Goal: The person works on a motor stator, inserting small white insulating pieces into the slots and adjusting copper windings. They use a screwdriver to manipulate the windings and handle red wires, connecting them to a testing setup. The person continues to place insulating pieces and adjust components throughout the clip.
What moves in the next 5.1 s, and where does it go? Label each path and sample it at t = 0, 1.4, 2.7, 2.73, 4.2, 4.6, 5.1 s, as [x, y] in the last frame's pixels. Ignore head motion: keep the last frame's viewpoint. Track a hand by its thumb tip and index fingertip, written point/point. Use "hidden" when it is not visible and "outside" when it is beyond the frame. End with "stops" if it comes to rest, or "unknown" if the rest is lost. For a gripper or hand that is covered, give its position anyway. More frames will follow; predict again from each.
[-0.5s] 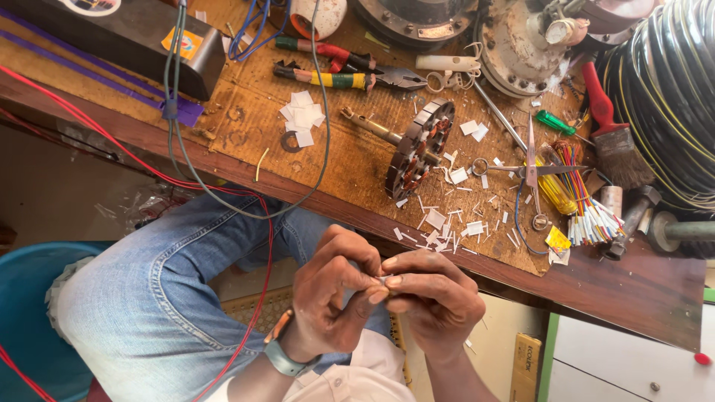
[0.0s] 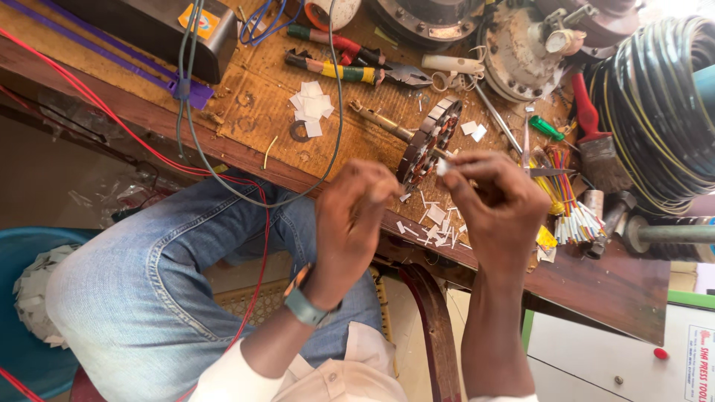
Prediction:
small white insulating piece: [444, 166] [440, 137] [435, 137] [436, 135] hidden hidden hidden
small white insulating piece: [468, 127] [468, 127] [468, 127] [468, 127] [479, 190] [445, 258] [427, 265]
left hand: [390, 186]/[397, 184] [415, 180]/[413, 115] [409, 189]/[417, 118] [409, 190]/[417, 117] [435, 244]/[451, 206] [442, 291]/[460, 271] [428, 274]/[409, 271]
right hand: [449, 176]/[454, 176] [444, 142]/[452, 133] [440, 142]/[445, 135] [439, 142]/[444, 135] [480, 193]/[490, 173] [444, 262]/[442, 258] [420, 290]/[433, 270]

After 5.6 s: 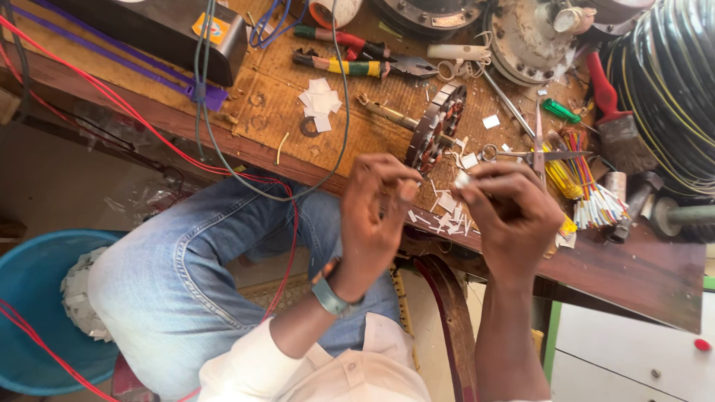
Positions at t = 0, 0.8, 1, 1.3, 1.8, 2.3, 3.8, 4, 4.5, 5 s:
small white insulating piece: [461, 180] [438, 121] [438, 122] [438, 124] [440, 123] hidden hidden hidden hidden hidden
small white insulating piece: [490, 122] [490, 122] [490, 122] [490, 122] [490, 122] [490, 122] [490, 122] [490, 122] [494, 166] [498, 219]
left hand: [417, 190]/[416, 179] [423, 148]/[428, 101] [421, 150]/[422, 100] [423, 153]/[423, 106] [422, 151]/[422, 107] [415, 155]/[405, 100] [415, 150]/[412, 101] [414, 150]/[388, 89] [405, 151]/[360, 96] [483, 253]/[503, 221]
right hand: [464, 188]/[473, 189] [438, 122]/[448, 128] [435, 127]/[444, 129] [445, 132]/[449, 120] [448, 128]/[452, 118] [477, 113]/[479, 108] [526, 93]/[521, 87] [501, 128]/[504, 114] [498, 113]/[500, 102] [516, 205]/[506, 205]

